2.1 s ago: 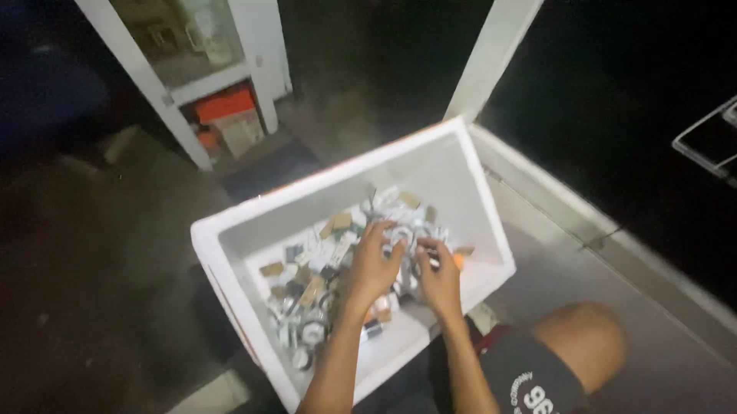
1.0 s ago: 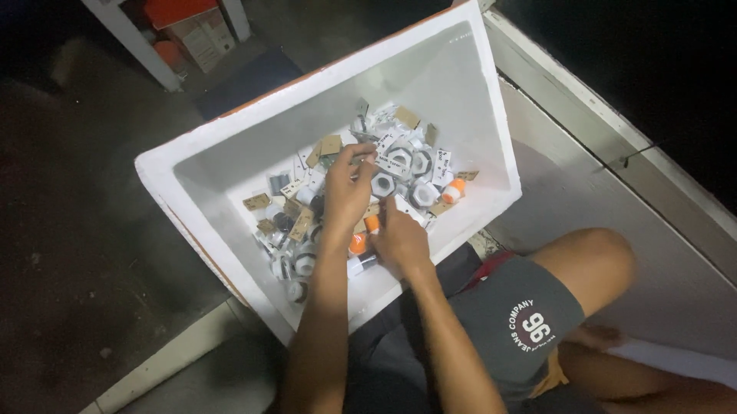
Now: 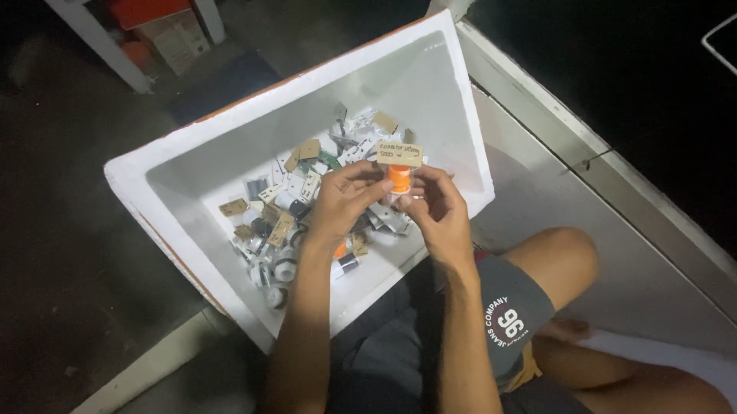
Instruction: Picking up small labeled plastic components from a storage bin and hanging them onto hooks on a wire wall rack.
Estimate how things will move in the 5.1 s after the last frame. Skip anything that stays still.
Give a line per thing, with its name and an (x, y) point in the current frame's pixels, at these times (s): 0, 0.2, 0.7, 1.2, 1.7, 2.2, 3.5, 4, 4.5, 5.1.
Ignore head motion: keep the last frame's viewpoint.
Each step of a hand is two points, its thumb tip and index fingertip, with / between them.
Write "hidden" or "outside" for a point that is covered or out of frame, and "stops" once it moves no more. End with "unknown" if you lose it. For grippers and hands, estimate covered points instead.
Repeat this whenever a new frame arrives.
orange and white hose connector with cardboard tag: (400, 173) (399, 174) (389, 175) (389, 164) (385, 167) (382, 174) (380, 169) (382, 170) (402, 192) (686, 324)
left hand: (396, 183)/(391, 177) (397, 185)/(392, 183) (398, 184)/(396, 172) (387, 178)/(379, 154) (379, 172)/(372, 164) (379, 176)/(364, 145) (384, 177)/(378, 159) (386, 177)/(380, 159) (409, 202)/(394, 189) (622, 269)/(606, 256)
right hand: (397, 197)/(410, 172) (398, 205)/(406, 185) (391, 203)/(409, 171) (399, 188)/(417, 174) (396, 194)/(407, 174) (396, 194)/(392, 183) (392, 199)/(405, 181) (387, 200)/(403, 181) (412, 189)/(413, 176) (655, 278)/(647, 272)

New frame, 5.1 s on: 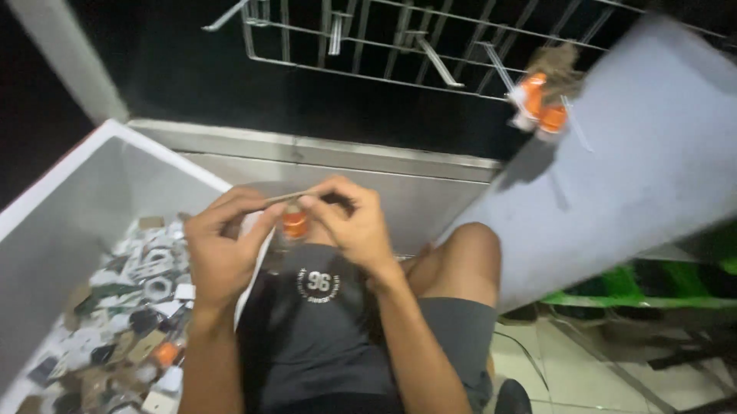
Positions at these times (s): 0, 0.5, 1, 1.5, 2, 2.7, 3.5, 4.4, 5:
orange and white hose connector with cardboard tag: (295, 220) (548, 204) (588, 182) (587, 169) (573, 151) (561, 121) (548, 124) stops
left hand: (288, 210)/(276, 209) (557, 186)/(549, 186) (586, 161)/(587, 159) (585, 149)/(584, 146) (576, 133)/(577, 128) (534, 166)/(560, 116) (443, 189)/(445, 149) (98, 296)/(79, 282) (62, 317)/(52, 311)
right hand: (305, 202)/(306, 200) (562, 183)/(558, 189) (606, 162)/(599, 161) (613, 152)/(600, 153) (592, 137)/(583, 138) (559, 147)/(577, 118) (466, 177)/(478, 148) (160, 279)/(150, 260) (139, 344)/(127, 324)

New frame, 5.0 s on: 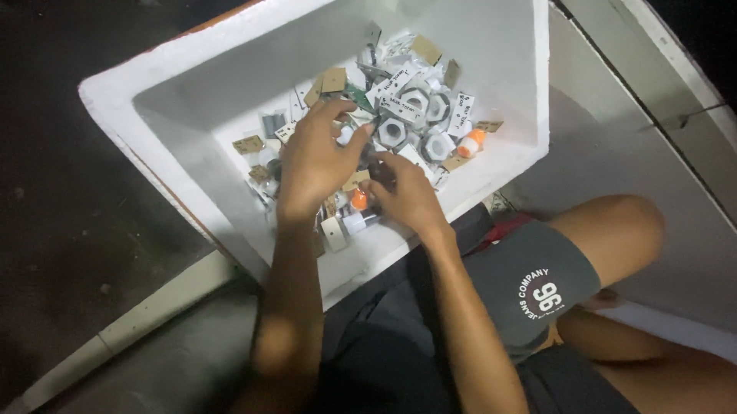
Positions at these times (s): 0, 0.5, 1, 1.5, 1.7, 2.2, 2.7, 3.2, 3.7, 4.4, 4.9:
orange and white hose connector with cardboard tag: (360, 198) (377, 178) (398, 145) (390, 148) (385, 147) (383, 151) (407, 171) (575, 227) outside outside outside
left hand: (364, 130)/(352, 111) (377, 135)/(368, 118) (396, 155)/(388, 131) (393, 127)/(389, 124) (378, 113)/(380, 116) (395, 126)/(389, 125) (420, 156)/(414, 159) (594, 222)/(577, 211) outside outside outside
right hand: (371, 188)/(371, 160) (368, 186)/(387, 141) (422, 154)/(431, 129) (381, 182)/(393, 153) (385, 182)/(391, 156) (386, 186)/(393, 159) (429, 177)/(432, 152) (634, 225)/(627, 217) outside outside outside

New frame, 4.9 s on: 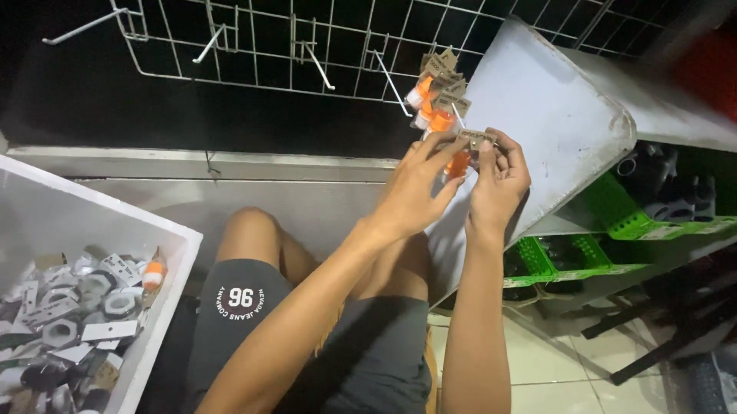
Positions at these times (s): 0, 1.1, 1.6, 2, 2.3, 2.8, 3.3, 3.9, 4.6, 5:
orange and white hose connector with cardboard tag: (459, 159) (446, 120) (446, 123) (448, 119) (445, 125) stops
orange and white hose connector with cardboard tag: (153, 274) (153, 274) (153, 274) (153, 274) (153, 274) (153, 274) (153, 274) (138, 284) (90, 287) (106, 297)
left hand: (459, 183)/(470, 144) (433, 154)/(444, 116) (429, 149)/(441, 119) (432, 157)/(443, 115) (407, 172)/(412, 130) (240, 200)/(223, 165) (62, 276)/(41, 258) (86, 296)/(75, 283) (72, 283)/(77, 282) (86, 283)/(93, 281)
right hand: (486, 143)/(490, 131) (463, 139)/(475, 117) (447, 141)/(479, 119) (442, 145)/(471, 126) (421, 159)/(447, 141) (272, 192)/(278, 172) (128, 269)/(121, 245) (139, 295)/(134, 282) (87, 294)/(101, 266) (119, 275)/(121, 281)

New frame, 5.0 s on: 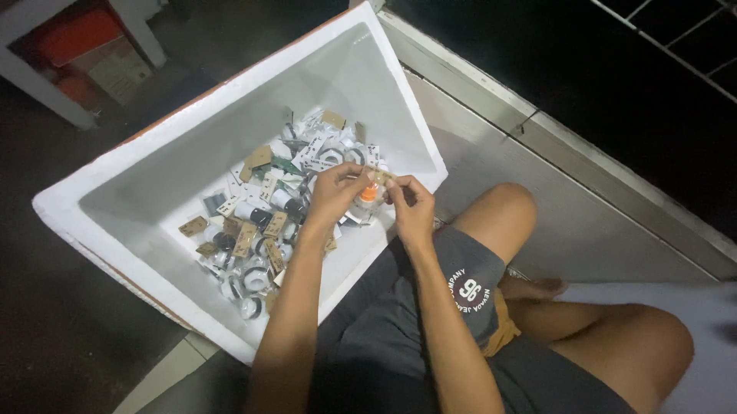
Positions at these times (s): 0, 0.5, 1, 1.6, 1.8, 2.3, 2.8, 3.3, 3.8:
orange and white hose connector with cardboard tag: (368, 192) (374, 197) (373, 196) (379, 196) (380, 195) (376, 194) (376, 200) (485, 212) outside
left hand: (370, 176)/(372, 175) (374, 183)/(375, 190) (370, 175)/(374, 179) (378, 181)/(376, 185) (379, 185)/(375, 187) (370, 182)/(369, 186) (380, 191)/(376, 189) (496, 202)/(485, 201) outside
right hand: (389, 182)/(386, 188) (387, 186)/(388, 196) (394, 182)/(389, 193) (391, 185)/(389, 192) (391, 184)/(389, 193) (392, 186)/(389, 190) (385, 193)/(387, 199) (485, 202)/(494, 208) outside

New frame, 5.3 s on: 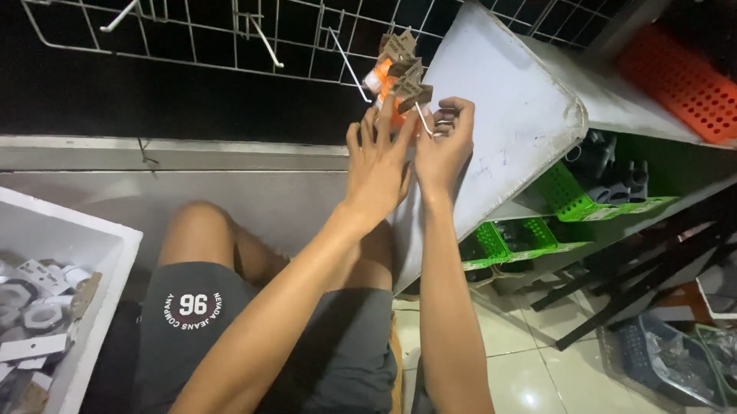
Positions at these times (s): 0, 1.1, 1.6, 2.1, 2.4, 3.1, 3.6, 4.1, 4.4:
orange and white hose connector with cardboard tag: (403, 112) (378, 123) hidden hidden hidden hidden hidden hidden hidden
left hand: (406, 163)/(414, 114) (279, 213)/(266, 170) outside outside outside outside outside outside outside
right hand: (428, 111)/(442, 103) (291, 195)/(297, 163) (55, 265)/(45, 225) outside outside outside outside outside outside

